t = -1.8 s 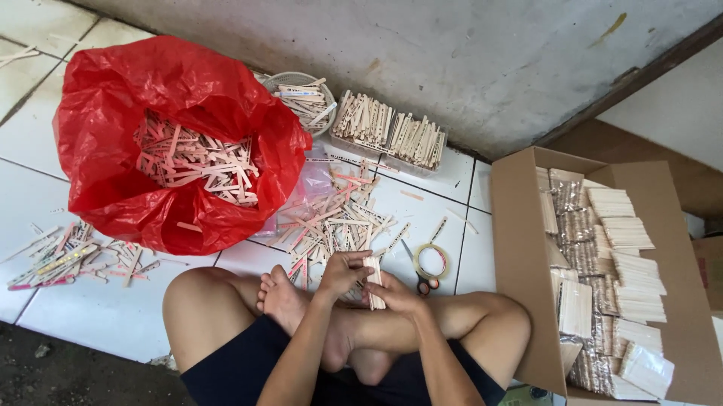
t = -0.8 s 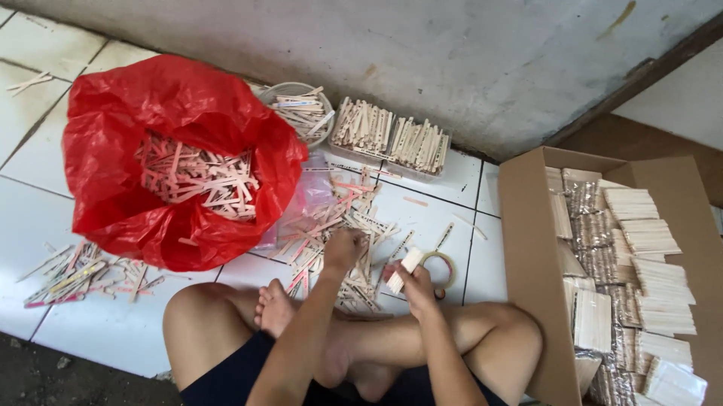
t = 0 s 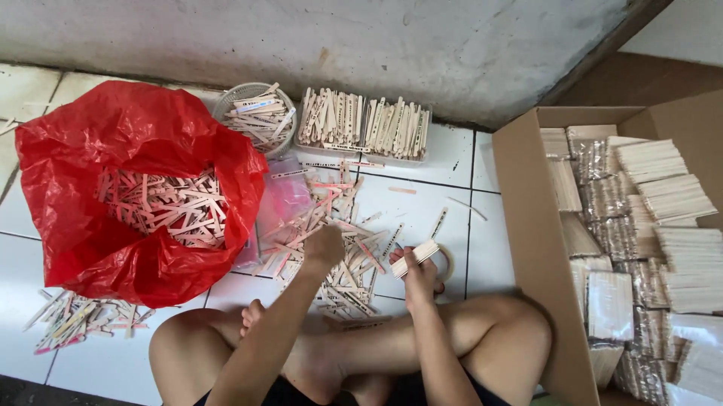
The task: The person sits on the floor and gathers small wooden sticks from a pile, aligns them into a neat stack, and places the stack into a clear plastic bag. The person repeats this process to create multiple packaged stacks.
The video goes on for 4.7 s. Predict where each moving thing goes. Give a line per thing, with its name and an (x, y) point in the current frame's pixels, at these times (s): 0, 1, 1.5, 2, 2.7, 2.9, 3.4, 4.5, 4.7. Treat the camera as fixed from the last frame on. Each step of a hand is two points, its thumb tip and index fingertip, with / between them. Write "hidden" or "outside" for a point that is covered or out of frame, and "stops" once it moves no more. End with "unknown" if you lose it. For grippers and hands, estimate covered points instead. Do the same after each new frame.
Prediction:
stack of wooden sticks: (415, 258) (406, 260) (378, 278) (372, 286) (355, 305) (354, 309) (380, 277) (364, 302) (363, 300)
left hand: (339, 245)/(337, 246) (320, 264)/(321, 265) (363, 288)/(355, 273) (359, 287)/(358, 270) (347, 307)/(348, 278) (345, 293)/(350, 279) (344, 242)/(342, 249) (302, 256)/(289, 248) (306, 253)/(296, 238)
right hand: (408, 248)/(405, 249) (396, 250)/(396, 251) (363, 275)/(363, 275) (352, 278)/(353, 287) (331, 309)/(338, 313) (331, 314)/(331, 312) (361, 273)/(365, 274) (345, 309)/(349, 308) (345, 307)/(349, 308)

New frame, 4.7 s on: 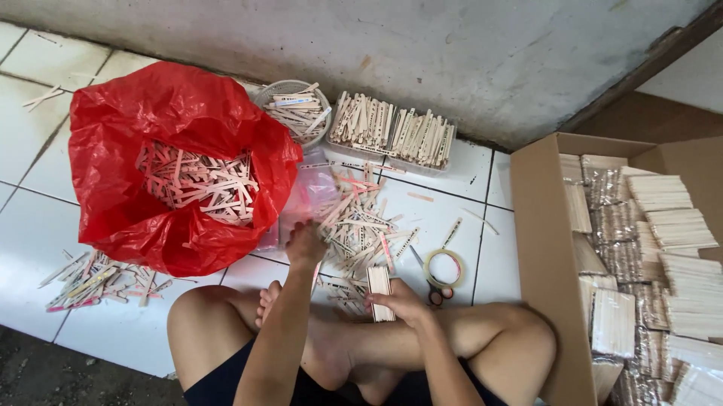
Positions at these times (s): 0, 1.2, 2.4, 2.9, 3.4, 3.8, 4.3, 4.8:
stack of wooden sticks: (381, 292) (402, 271) (379, 292) (382, 284) (387, 274) (391, 275) (390, 266) (395, 261)
left hand: (325, 245)/(317, 230) (385, 276)/(387, 269) (370, 291)/(370, 257) (322, 229)/(313, 232) (328, 217)/(318, 227) (324, 233)/(325, 230) (382, 246)/(382, 247) (322, 226)/(323, 228)
right hand: (363, 296)/(366, 298) (386, 259)/(389, 256) (362, 296)/(360, 285) (363, 289)/(366, 281) (371, 276)/(372, 271) (370, 274)/(373, 272) (378, 274)/(380, 273) (382, 270)/(381, 266)

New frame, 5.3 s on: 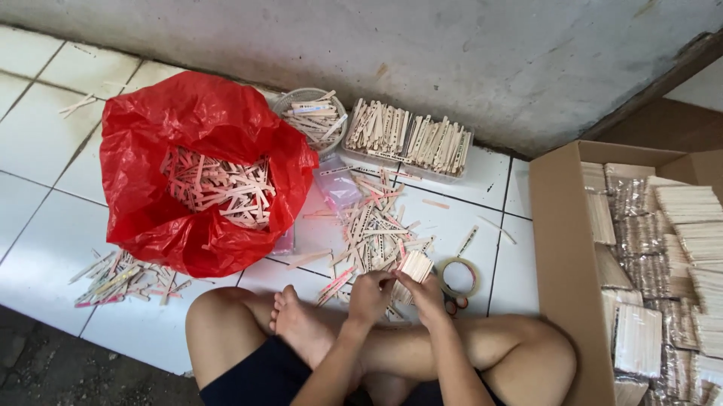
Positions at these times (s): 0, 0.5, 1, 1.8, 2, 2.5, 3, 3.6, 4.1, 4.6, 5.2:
left hand: (393, 283)/(398, 281) (360, 236)/(348, 234) (349, 237)/(348, 238) (389, 287)/(383, 295) (383, 282)/(380, 290) (391, 286)/(394, 287) (388, 298)/(386, 280) (388, 278)/(393, 271) (389, 279)/(388, 271) (392, 286)/(393, 274) (386, 287)/(387, 276)
right hand: (390, 269)/(397, 266) (397, 266)/(404, 268) (400, 266)/(406, 263) (405, 269)/(415, 265) (402, 270)/(414, 264) (398, 270)/(405, 266) (404, 272)/(416, 267) (389, 275)/(399, 272) stops

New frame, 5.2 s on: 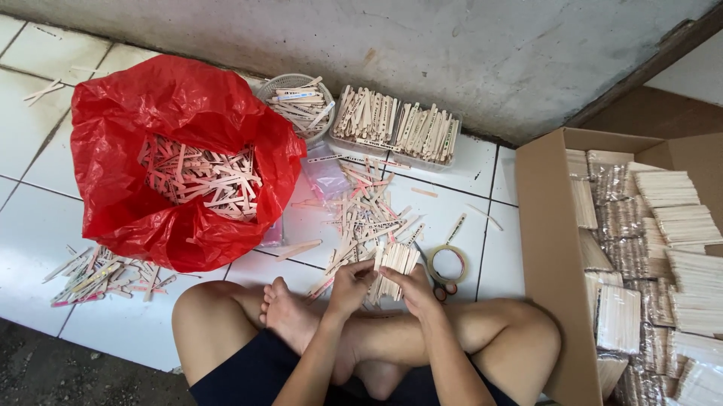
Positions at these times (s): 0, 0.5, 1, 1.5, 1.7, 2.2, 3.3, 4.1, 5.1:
stack of wooden sticks: (394, 270) (397, 269) (395, 268) (393, 269) (392, 270) (393, 268) (395, 269) (393, 273) (384, 286)
right hand: (373, 266)/(387, 256) (376, 269)/(383, 260) (372, 267)/(381, 257) (370, 267)/(381, 260) (371, 269)/(380, 259) (373, 264)/(384, 254) (373, 265)/(382, 256) (367, 270)/(376, 268) (360, 288)/(370, 274)

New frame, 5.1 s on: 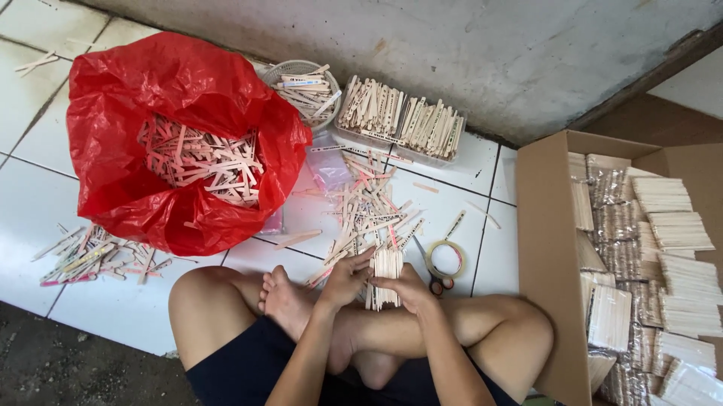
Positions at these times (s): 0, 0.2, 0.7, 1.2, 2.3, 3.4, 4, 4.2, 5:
left hand: (373, 269)/(376, 248) (370, 268)/(372, 258) (376, 269)/(373, 257) (376, 270)/(374, 245) (396, 272)/(399, 252) (394, 268)/(395, 255) stops
right hand: (362, 279)/(371, 265) (362, 278)/(372, 266) (366, 275)/(374, 265) (358, 278)/(366, 264) (363, 285)/(363, 269) (358, 297)/(359, 271) (367, 280)/(362, 271) stops

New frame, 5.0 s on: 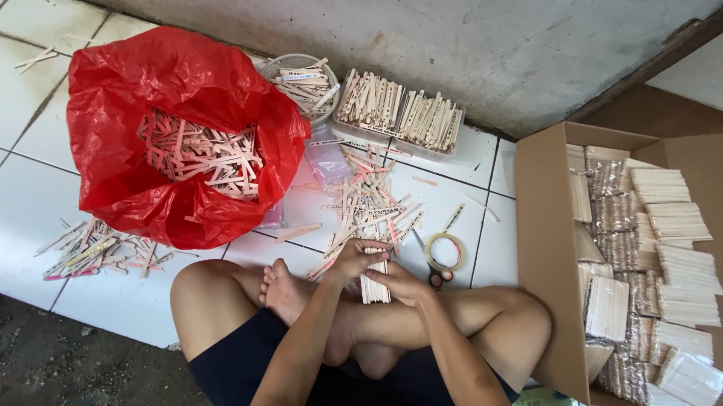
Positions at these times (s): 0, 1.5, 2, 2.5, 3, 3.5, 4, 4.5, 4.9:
stack of wooden sticks: (375, 276) (382, 264) (386, 254) (388, 255) (400, 257) (410, 254) (417, 249) (404, 253) (402, 253)
clear plastic bag: hidden hidden hidden (320, 168) (367, 245) (377, 241) (391, 224) (373, 240) (368, 242)
clear plastic bag: hidden hidden hidden hidden hidden (329, 206) (313, 203) stops
left hand: (391, 255)/(391, 246) (334, 194)/(336, 190) (339, 180)/(338, 173) (337, 188)/(341, 189) (372, 243)/(373, 235) (332, 211)/(332, 202) (387, 246)/(383, 210) (379, 237)/(374, 230) (384, 244)/(378, 238)
right hand: (363, 266)/(361, 268) (364, 266)/(367, 256) (368, 258)/(371, 249) (371, 255)/(371, 247) (378, 261)/(384, 231) (390, 251)/(400, 236) (399, 245)/(407, 232) (382, 253)/(390, 238) (380, 255)/(389, 241)

